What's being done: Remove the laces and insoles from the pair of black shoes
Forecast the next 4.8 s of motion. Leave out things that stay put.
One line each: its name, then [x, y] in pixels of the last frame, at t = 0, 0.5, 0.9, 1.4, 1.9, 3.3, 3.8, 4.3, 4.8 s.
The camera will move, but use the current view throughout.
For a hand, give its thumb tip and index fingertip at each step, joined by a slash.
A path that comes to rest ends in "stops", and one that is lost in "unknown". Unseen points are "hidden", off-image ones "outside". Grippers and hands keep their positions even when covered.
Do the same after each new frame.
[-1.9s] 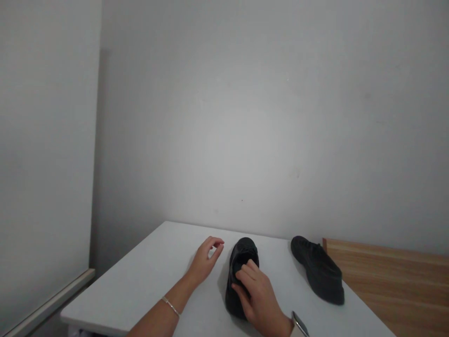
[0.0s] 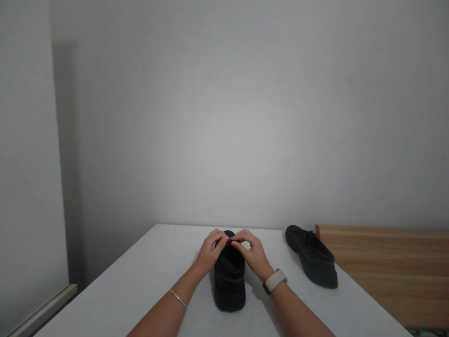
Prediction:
left hand: [227, 239]/[230, 244] [232, 243]/[233, 243] [232, 243]/[232, 243] [229, 242]/[229, 246] [220, 231]/[218, 251] [225, 241]/[222, 246] [224, 239]/[221, 243] [222, 235]/[220, 241] [217, 230]/[218, 236]
right hand: [233, 242]/[231, 241] [235, 240]/[232, 239] [245, 231]/[242, 234] [233, 245]/[235, 243] [247, 231]/[249, 248] [240, 239]/[242, 244] [241, 237]/[243, 243] [244, 234]/[244, 239] [248, 231]/[247, 236]

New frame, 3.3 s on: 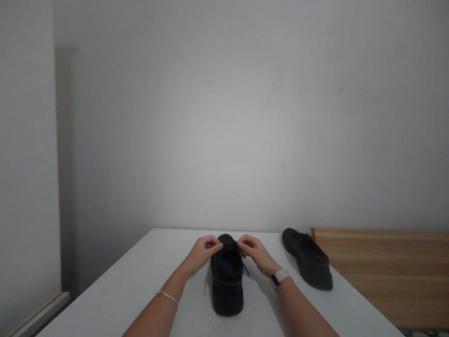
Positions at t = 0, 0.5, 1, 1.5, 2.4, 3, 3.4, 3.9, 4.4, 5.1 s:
left hand: [223, 245]/[220, 249] [222, 242]/[219, 247] [220, 239]/[218, 245] [215, 234]/[216, 239] [221, 244]/[220, 247] [221, 241]/[218, 245] [217, 237]/[216, 237] [219, 239]/[219, 244] [217, 239]/[219, 242] [215, 238]/[218, 243]
right hand: [238, 243]/[240, 247] [239, 240]/[241, 246] [242, 237]/[242, 243] [246, 234]/[245, 239] [239, 244]/[238, 247] [238, 238]/[240, 242] [241, 239]/[241, 235] [242, 237]/[242, 234] [240, 247]/[239, 243] [249, 234]/[247, 238]

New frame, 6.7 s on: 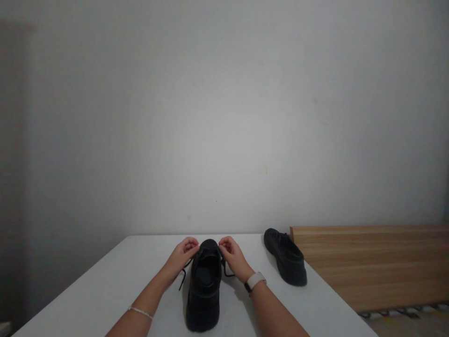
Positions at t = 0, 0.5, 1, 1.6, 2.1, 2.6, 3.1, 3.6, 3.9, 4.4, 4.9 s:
black shoelace: [209, 249] [209, 249] [209, 248] [210, 250] [211, 248] [212, 245] [210, 250] [209, 247] [210, 236] [204, 224] [210, 227]
left hand: [201, 247]/[199, 246] [200, 244]/[198, 248] [198, 244]/[195, 247] [201, 250]/[197, 257] [190, 238]/[188, 247] [182, 230]/[181, 245] [201, 246]/[202, 248] [203, 246]/[202, 248] [203, 239]/[202, 240] [182, 221]/[183, 228] [179, 207]/[175, 217]
right hand: [218, 246]/[220, 246] [219, 245]/[222, 248] [223, 244]/[224, 242] [221, 254]/[221, 246] [235, 237]/[235, 232] [238, 236]/[237, 234] [222, 245]/[221, 249] [218, 243]/[220, 246] [220, 233]/[221, 239] [230, 244]/[230, 239] [248, 217]/[247, 220]

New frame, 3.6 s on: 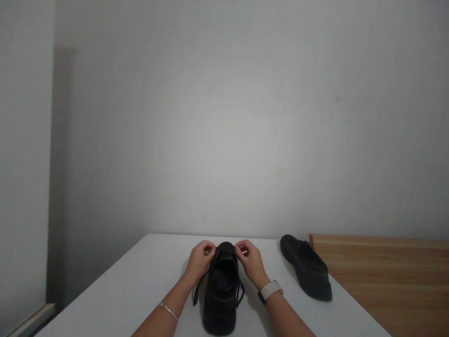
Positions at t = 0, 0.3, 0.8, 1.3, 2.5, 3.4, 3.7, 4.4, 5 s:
black shoe: [222, 288] [222, 288] [222, 288] [222, 288] [220, 289] [221, 288] [227, 287] [226, 271] [228, 270]
black shoelace: [225, 250] [226, 238] [220, 226] [226, 229] [121, 276] [99, 305] stops
left hand: [218, 248]/[217, 250] [218, 241]/[217, 242] [199, 222]/[200, 228] [196, 208]/[192, 217] [149, 244]/[149, 256] [220, 264]/[224, 248] [224, 255]/[214, 266] [219, 239]/[220, 251] [220, 239]/[221, 252]
right hand: [234, 246]/[235, 249] [236, 236]/[236, 242] [246, 248]/[246, 243] [264, 221]/[264, 224] [221, 266]/[218, 261] [225, 253]/[221, 254] [224, 250]/[222, 256] [239, 305]/[231, 306] [232, 292]/[225, 299]

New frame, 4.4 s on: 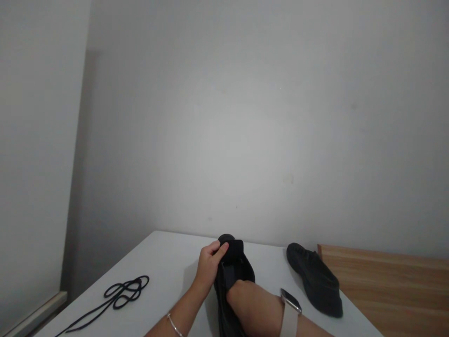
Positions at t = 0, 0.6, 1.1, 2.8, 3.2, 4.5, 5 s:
black shoe: [234, 276] [236, 275] [237, 275] hidden [231, 292] [181, 248] [162, 245]
gray insole: [229, 275] [231, 276] [232, 275] [192, 234] [119, 300] [127, 305] [127, 305]
right hand: [248, 313]/[239, 312] [241, 298]/[233, 305] [248, 318]/[231, 301] [218, 231]/[205, 221] outside/[99, 329] unknown

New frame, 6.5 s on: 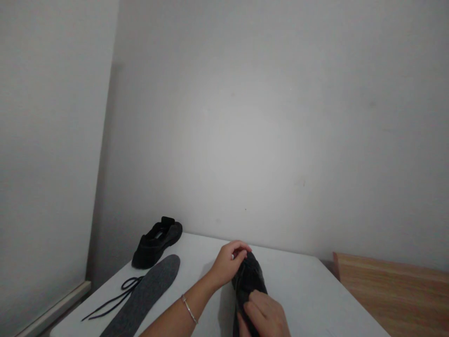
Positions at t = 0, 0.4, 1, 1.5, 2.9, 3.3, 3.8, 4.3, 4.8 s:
black shoe: [250, 290] [243, 289] [246, 295] [245, 309] stops
left hand: [247, 252]/[252, 252] [248, 265]/[246, 269] [247, 270]/[244, 277] [245, 268]/[244, 277] [248, 275]/[248, 272] [248, 278]/[247, 272] [248, 275]/[248, 272] [248, 275]/[248, 274] [249, 277]/[249, 276]
right hand: [245, 309]/[246, 324] [237, 313]/[238, 321] [253, 255]/[250, 260] [250, 280]/[250, 272] [253, 268]/[253, 269] [252, 270]/[251, 270] [253, 271]/[252, 271] [255, 271]/[253, 272] [259, 272]/[256, 275]

